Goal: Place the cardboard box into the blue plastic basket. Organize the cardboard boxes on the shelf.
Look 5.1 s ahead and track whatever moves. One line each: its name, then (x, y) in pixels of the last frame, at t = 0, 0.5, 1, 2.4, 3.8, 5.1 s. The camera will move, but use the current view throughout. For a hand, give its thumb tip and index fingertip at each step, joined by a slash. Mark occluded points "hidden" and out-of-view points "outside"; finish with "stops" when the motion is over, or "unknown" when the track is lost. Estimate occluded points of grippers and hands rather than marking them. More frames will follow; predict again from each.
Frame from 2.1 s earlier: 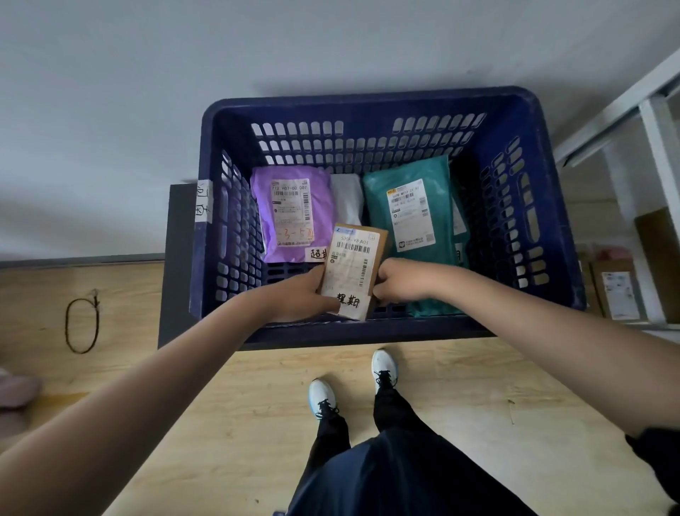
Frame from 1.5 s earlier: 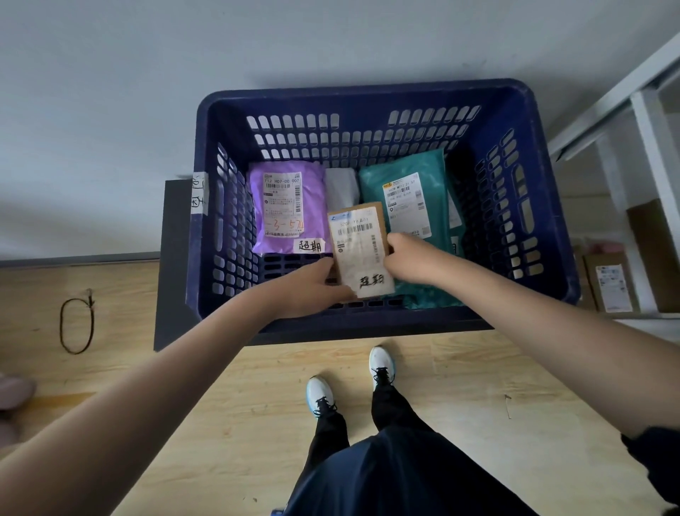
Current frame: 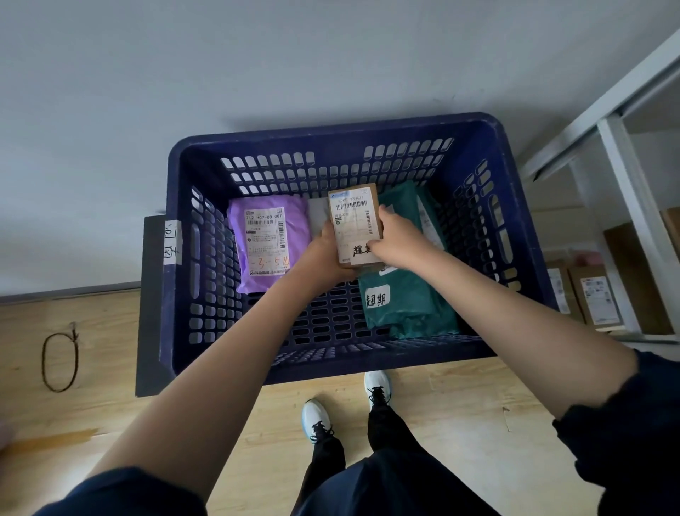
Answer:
left hand: (365, 277)/(335, 223) (341, 282)/(312, 214) (348, 305)/(322, 241) outside outside outside
right hand: (373, 242)/(381, 200) (372, 253)/(384, 205) (408, 302)/(425, 243) outside outside outside

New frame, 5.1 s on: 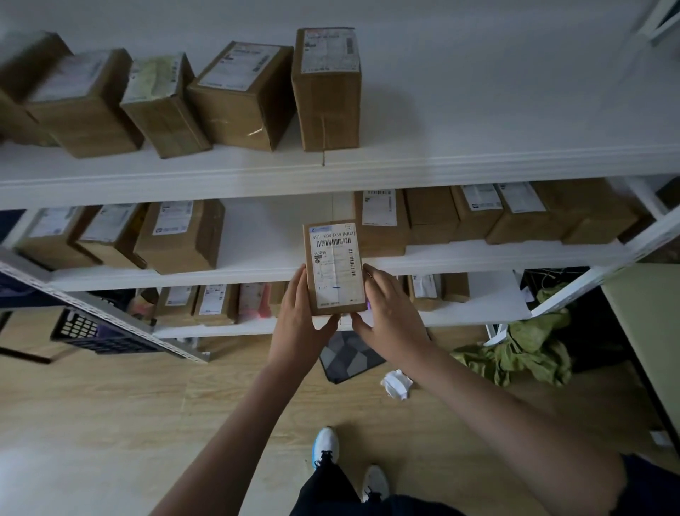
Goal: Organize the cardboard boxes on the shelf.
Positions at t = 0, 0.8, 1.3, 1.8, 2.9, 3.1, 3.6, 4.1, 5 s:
small labeled cardboard box: (335, 267) (306, 267) (291, 232) (251, 230) (260, 229) stops
wide labeled cardboard box: (381, 220) (381, 220) (381, 220) (381, 220) (381, 220) (381, 220) (371, 225) (366, 237) (397, 260)
left hand: (339, 316)/(310, 267) (311, 312)/(293, 264) (294, 267)/(281, 231) (255, 254)/(235, 228) (354, 270)/(332, 241) (360, 264)/(336, 234) (369, 254)/(350, 223) (370, 279)/(350, 247) (402, 320)/(374, 273)
right hand: (352, 319)/(362, 275) (321, 312)/(330, 272) (303, 265)/(309, 241) (267, 252)/(276, 228) (406, 260)/(419, 240) (403, 256)/(413, 244) (387, 251)/(396, 246) (371, 278)/(385, 258) (412, 319)/(426, 271)

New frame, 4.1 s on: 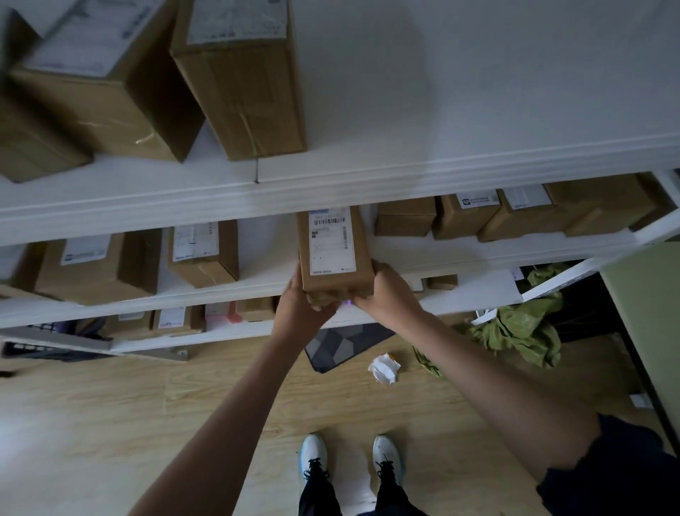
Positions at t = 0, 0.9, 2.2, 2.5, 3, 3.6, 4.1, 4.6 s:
wide labeled cardboard box: (335, 251) (370, 304) (293, 253) (272, 250) (259, 253) stops
narrow cardboard box with creased label: (405, 216) (405, 216) (405, 216) (405, 216) (405, 216) (405, 216) (405, 217) (399, 240)
left hand: (342, 303)/(316, 262) (380, 378)/(341, 323) (292, 305)/(273, 264) (270, 286)/(256, 269) (257, 314)/(238, 299) (378, 266)/(361, 241) (393, 241)/(373, 217) (384, 292)/(362, 243)
right hand: (345, 299)/(361, 270) (393, 371)/(409, 308) (309, 298)/(321, 264) (284, 280)/(299, 247) (299, 287)/(316, 251) (412, 263)/(434, 236) (412, 239)/(422, 233) (405, 301)/(415, 283)

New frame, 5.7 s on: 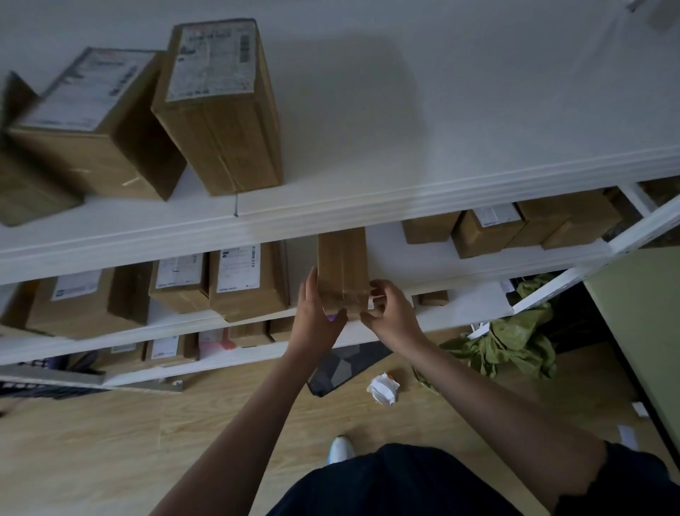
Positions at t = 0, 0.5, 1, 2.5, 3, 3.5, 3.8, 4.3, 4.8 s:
narrow cardboard box with creased label: (343, 271) (339, 269) (327, 272) (335, 271) (333, 268) (336, 278) (333, 277) (312, 270) (323, 262)
left hand: (349, 314)/(320, 268) (339, 311)/(321, 256) (319, 319)/(308, 287) (333, 320)/(314, 276) (337, 308)/(314, 262) (339, 328)/(317, 278) (337, 327)/(315, 278) (314, 307)/(296, 269) (319, 316)/(304, 295)
right hand: (353, 312)/(367, 287) (351, 316)/(355, 313) (352, 304)/(359, 272) (356, 319)/(360, 285) (348, 310)/(358, 259) (354, 328)/(363, 277) (351, 327)/(358, 277) (333, 305)/(340, 262) (375, 295)/(379, 262)

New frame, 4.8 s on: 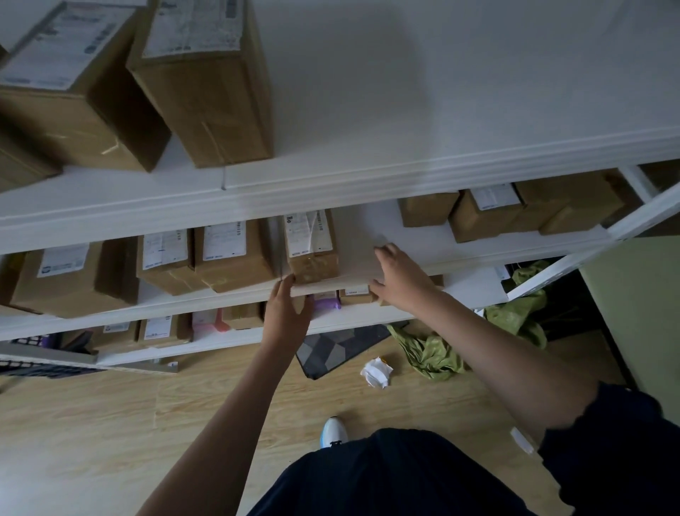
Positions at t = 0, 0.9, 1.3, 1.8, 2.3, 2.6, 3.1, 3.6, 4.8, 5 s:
small cardboard box with taped label: (428, 209) (431, 220) (427, 221) (449, 243) (448, 237) (430, 228) (365, 233) (378, 233) stops
left hand: (312, 297)/(297, 276) (401, 235)/(388, 222) (416, 243)/(403, 226) (440, 295)/(431, 271) (439, 288)/(415, 240) (428, 271)/(403, 235) (364, 264)/(332, 231) (418, 276)/(403, 237) (474, 238)/(455, 211) (487, 262)/(455, 230)
right hand: (370, 278)/(375, 244) (430, 227)/(442, 211) (427, 250)/(440, 217) (452, 296)/(454, 258) (445, 283)/(451, 238) (433, 271)/(437, 231) (375, 265)/(376, 233) (469, 265)/(481, 231) (480, 224)/(489, 206) (487, 253)/(490, 230)

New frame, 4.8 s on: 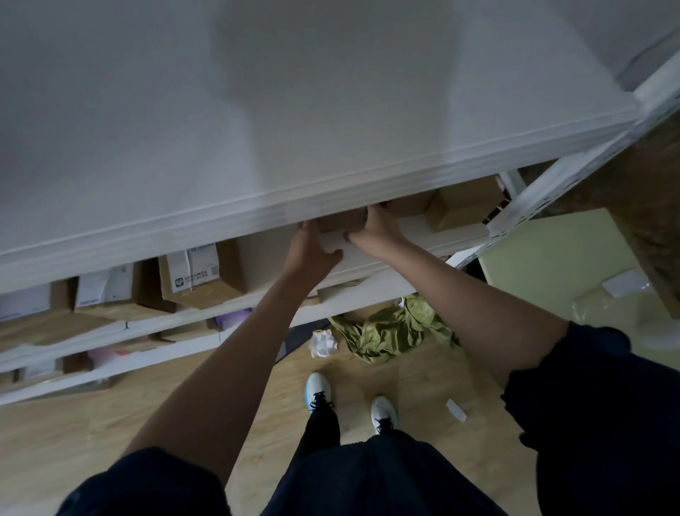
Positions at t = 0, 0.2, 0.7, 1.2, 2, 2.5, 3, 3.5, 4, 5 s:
small cardboard box with white label: (341, 221) (343, 228) (346, 244) (342, 268) (303, 252) (275, 250) stops
plain brown cardboard box: (410, 204) (410, 204) (410, 204) (410, 204) (410, 204) (410, 204) (410, 204) (410, 204) (389, 217) (379, 238)
left hand: (338, 253)/(320, 221) (351, 280)/(319, 245) (349, 288)/(322, 250) (345, 318)/(319, 274) (303, 297)/(279, 260) (267, 286)/(260, 284) (368, 288)/(358, 269) (384, 227)/(356, 203) (398, 256)/(366, 224) (388, 288)/(359, 228)
right hand: (346, 235)/(361, 211) (349, 271)/(357, 242) (356, 286)/(357, 249) (361, 312)/(364, 252) (313, 295)/(309, 247) (313, 269)/(304, 227) (410, 250)/(435, 209) (403, 226)/(429, 193) (391, 254)/(394, 229) (386, 296)/(389, 287)

